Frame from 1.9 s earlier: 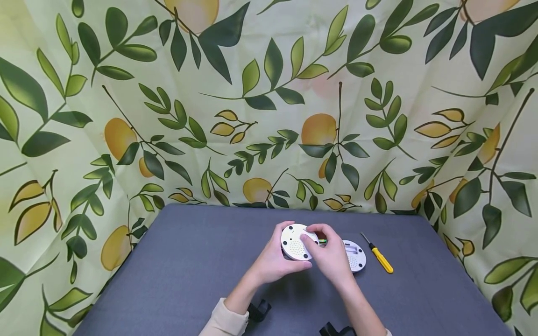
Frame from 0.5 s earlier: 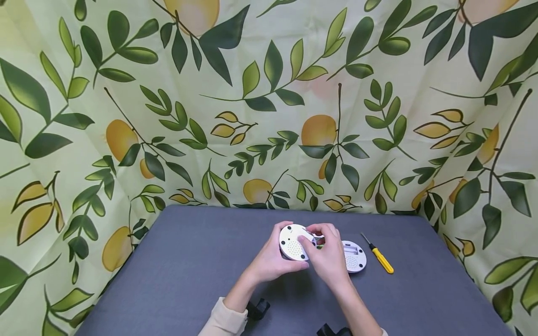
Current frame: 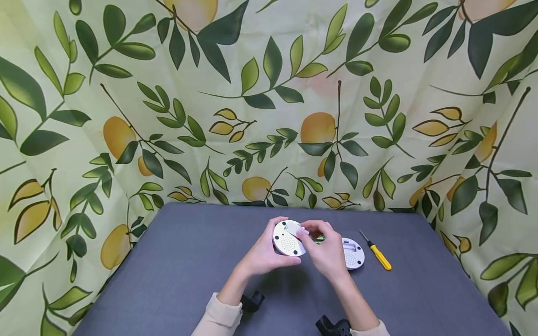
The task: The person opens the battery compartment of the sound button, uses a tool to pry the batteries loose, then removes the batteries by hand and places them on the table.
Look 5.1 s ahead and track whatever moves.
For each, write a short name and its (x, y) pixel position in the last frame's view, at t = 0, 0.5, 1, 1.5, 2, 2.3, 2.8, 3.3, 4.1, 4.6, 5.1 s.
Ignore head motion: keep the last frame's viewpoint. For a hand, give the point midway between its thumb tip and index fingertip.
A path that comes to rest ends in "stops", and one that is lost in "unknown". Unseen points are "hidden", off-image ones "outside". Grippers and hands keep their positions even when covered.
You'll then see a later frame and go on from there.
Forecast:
round white sound button: (289, 238) (278, 233) (259, 225) (256, 223) (254, 222) (255, 223) (256, 223) (256, 224) (260, 226) stops
white battery cover: (295, 229) (293, 222) (292, 211) (286, 214) (279, 219) (279, 224) (279, 228) (278, 229) (281, 230) (281, 230) hidden
red battery: hidden (284, 226) (265, 217) (262, 216) (261, 216) (261, 215) (262, 217) (262, 217) (266, 220) (269, 222) (270, 222)
left hand: (296, 240) (283, 235) (263, 226) (259, 225) (258, 224) (259, 224) (260, 224) (260, 224) (264, 227) (268, 228) (269, 229)
right hand: (302, 232) (301, 221) (300, 211) (293, 215) (286, 220) (283, 225) (283, 228) (284, 228) (296, 226) (315, 235) (341, 240)

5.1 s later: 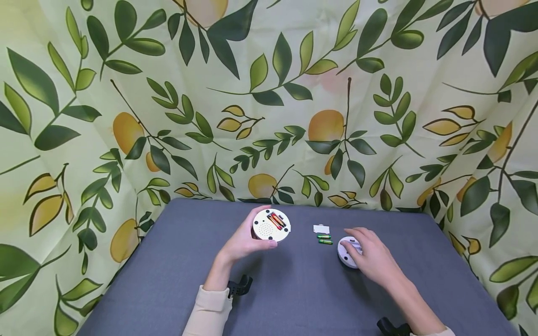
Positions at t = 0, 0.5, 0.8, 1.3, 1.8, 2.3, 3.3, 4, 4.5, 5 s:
yellow-handled screwdriver: (382, 250) (382, 250) (382, 250) (383, 250) (382, 251) (387, 247) (388, 240) (375, 230) (353, 226) (344, 226)
red battery: (277, 219) (278, 220) (278, 221) (277, 221) (279, 222) (279, 223) (281, 224) (283, 226) stops
right hand: (348, 239) (376, 245) (386, 249) (391, 254) (393, 259) (397, 253) (398, 240) (381, 230) (359, 227) (349, 228)

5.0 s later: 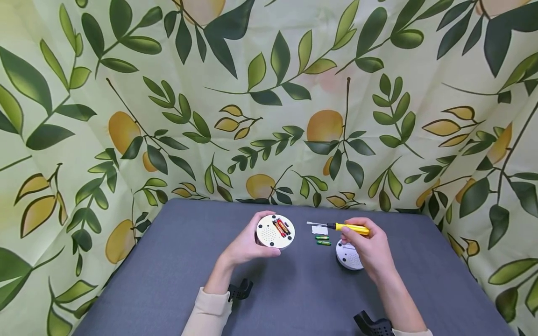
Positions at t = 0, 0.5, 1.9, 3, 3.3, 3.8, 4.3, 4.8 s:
yellow-handled screwdriver: (341, 227) (331, 226) (326, 237) stops
right hand: (347, 229) (337, 228) (330, 237) stops

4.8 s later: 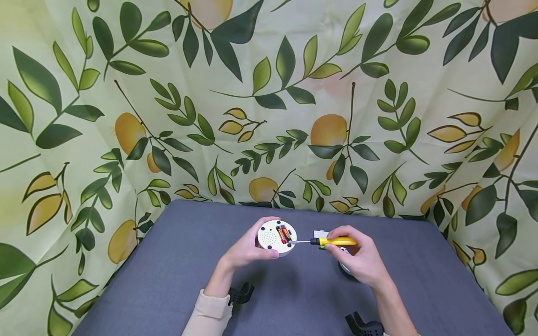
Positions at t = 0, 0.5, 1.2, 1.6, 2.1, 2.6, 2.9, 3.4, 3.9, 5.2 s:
round white sound button: (277, 238) (278, 239) (279, 240) (281, 242) (283, 244) (285, 246) stops
yellow-handled screwdriver: (324, 242) (327, 240) (321, 228) (318, 228) (319, 230) (319, 231) (319, 233) (321, 235) (320, 235) (320, 230)
red battery: (286, 233) (287, 234) (288, 237) (290, 239) (293, 242) (295, 245) (295, 246) (296, 249) (298, 253) (297, 249)
left hand: (282, 239) (283, 239) (284, 242) (286, 243) (290, 246) (292, 248) (292, 249) (293, 253) (292, 252) (292, 249)
right hand: (332, 246) (336, 244) (328, 232) (326, 232) (327, 232) (329, 231) (328, 235) (330, 236) (330, 235) (330, 231)

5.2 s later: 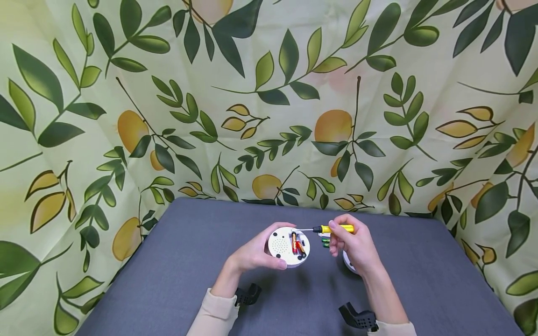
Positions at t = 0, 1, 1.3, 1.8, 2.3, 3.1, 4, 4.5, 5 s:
yellow-handled screwdriver: (324, 229) (340, 228) (357, 235) (384, 245) (398, 249) (399, 253) (398, 263) stops
right hand: (334, 230) (349, 231) (364, 236) (390, 246) (405, 252) (412, 259) (411, 255) (397, 240) (375, 233)

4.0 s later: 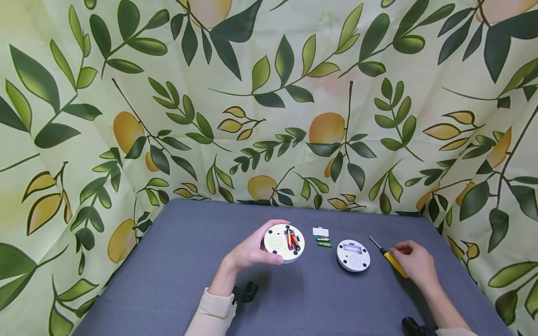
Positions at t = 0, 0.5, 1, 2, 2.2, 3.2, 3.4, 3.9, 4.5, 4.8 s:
red battery: (294, 241) (294, 240) (293, 240) (292, 239) (293, 239) (294, 240) (294, 238) (296, 236) (296, 229) (300, 225)
left hand: (290, 244) (290, 243) (289, 242) (288, 241) (289, 242) (289, 244) (289, 243) (289, 242) (285, 241) (280, 238)
right hand: (401, 252) (388, 237) (368, 230) (320, 239) (312, 242) (299, 249) (299, 248) (303, 244) (306, 233) (307, 229)

